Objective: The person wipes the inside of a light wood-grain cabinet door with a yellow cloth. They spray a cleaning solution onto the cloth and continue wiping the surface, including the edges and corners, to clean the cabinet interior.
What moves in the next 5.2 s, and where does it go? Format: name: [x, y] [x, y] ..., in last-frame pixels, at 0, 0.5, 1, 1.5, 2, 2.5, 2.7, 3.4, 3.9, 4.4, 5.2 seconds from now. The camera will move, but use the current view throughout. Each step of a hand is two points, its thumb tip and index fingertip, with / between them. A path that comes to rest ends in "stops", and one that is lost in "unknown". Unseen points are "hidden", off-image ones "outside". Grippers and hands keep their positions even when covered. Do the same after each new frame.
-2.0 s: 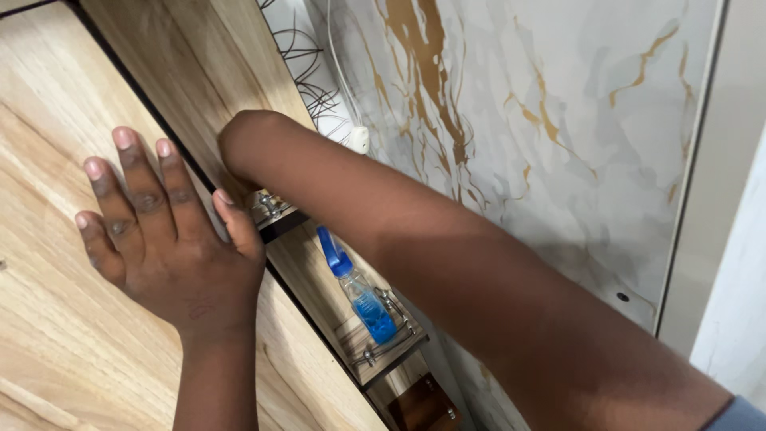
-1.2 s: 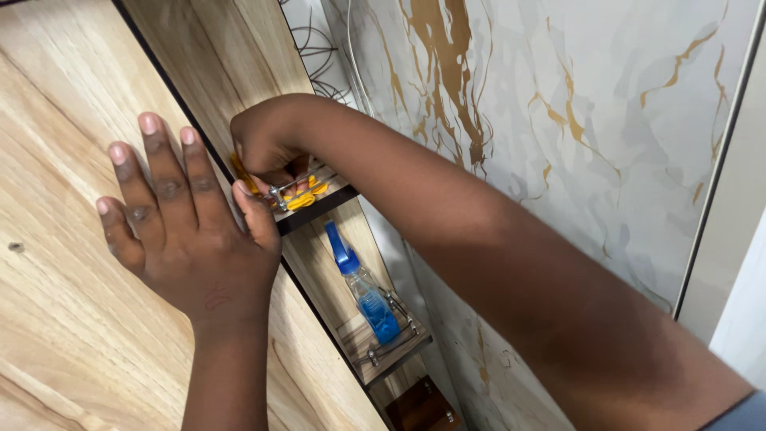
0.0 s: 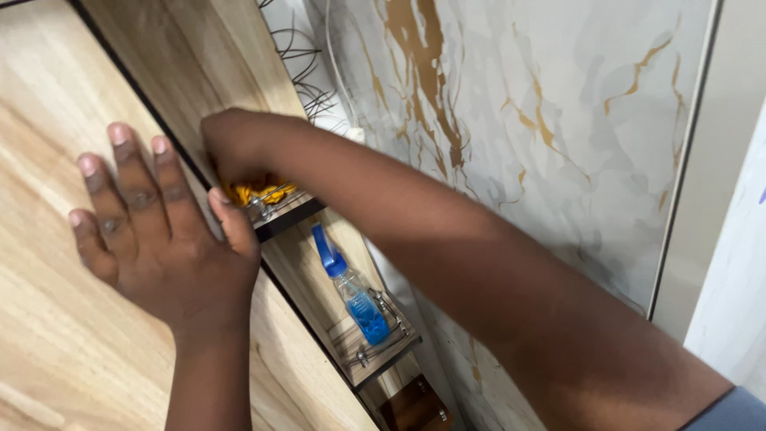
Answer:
yellow cloth: [259, 193] [246, 181] [249, 186] [243, 112] [278, 114] [270, 102] [268, 117] [127, 78] outside outside outside
left hand: [205, 189]/[158, 141] [203, 192]/[158, 142] [205, 196]/[158, 151] [207, 201]/[158, 160] [206, 204]/[156, 157] [208, 203]/[159, 160] [202, 209]/[156, 158] [208, 197]/[133, 167] [57, 173]/outside outside outside
right hand: [233, 186]/[228, 170] [247, 163]/[243, 161] [255, 180]/[251, 182] [265, 111]/[254, 106] [288, 113]/[289, 107] [285, 96]/[281, 85] [287, 120]/[271, 107] [127, 53]/[124, 50] [46, 114]/[6, 98] outside outside

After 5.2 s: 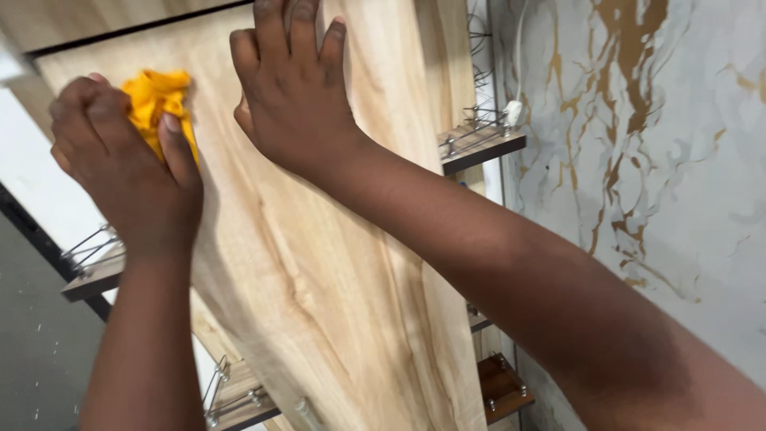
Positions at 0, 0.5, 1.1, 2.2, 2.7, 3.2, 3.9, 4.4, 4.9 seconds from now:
yellow cloth: [156, 105] [79, 99] [26, 122] [88, 67] [92, 56] [101, 77] [114, 107] [104, 104] [64, 79]
left hand: [161, 140]/[120, 106] [97, 120]/[76, 110] [8, 135]/outside [35, 48]/[37, 51] [60, 46]/[57, 53] unknown
right hand: [256, 91]/[261, 44] [130, 95]/[162, 46] [85, 146]/[107, 72] [102, 158]/[116, 69] [106, 151]/[122, 69] [108, 157]/[117, 75] [106, 172]/[86, 103] [66, 173]/[31, 101] [28, 96]/outside

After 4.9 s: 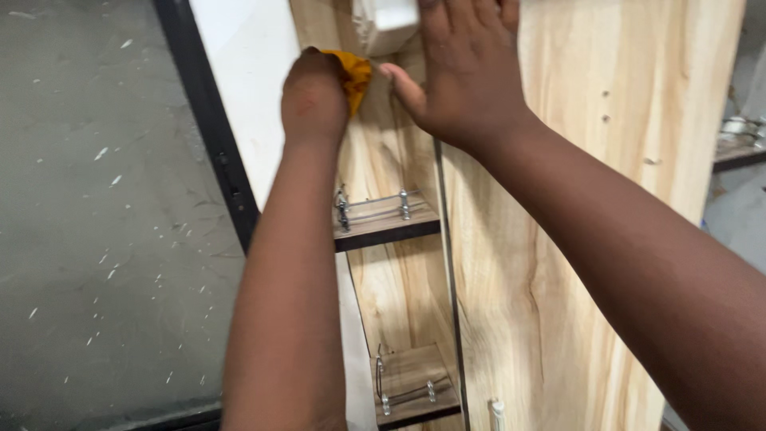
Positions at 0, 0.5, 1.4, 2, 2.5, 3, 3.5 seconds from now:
yellow cloth: [352, 78] [336, 73] [389, 128] [351, 101] [343, 113] [349, 157] [358, 151]
left hand: [340, 80]/[340, 77] [331, 85]/[334, 77] [389, 94]/[380, 99] [354, 90]/[341, 88] [339, 99]/[325, 97] [344, 128]/[330, 122] [343, 134]/[336, 133]
right hand: [398, 75]/outside [399, 72]/outside [407, 69]/outside [424, 73]/[439, 8] [427, 70]/[439, 12] [415, 76]/outside [381, 105]/[399, 37]

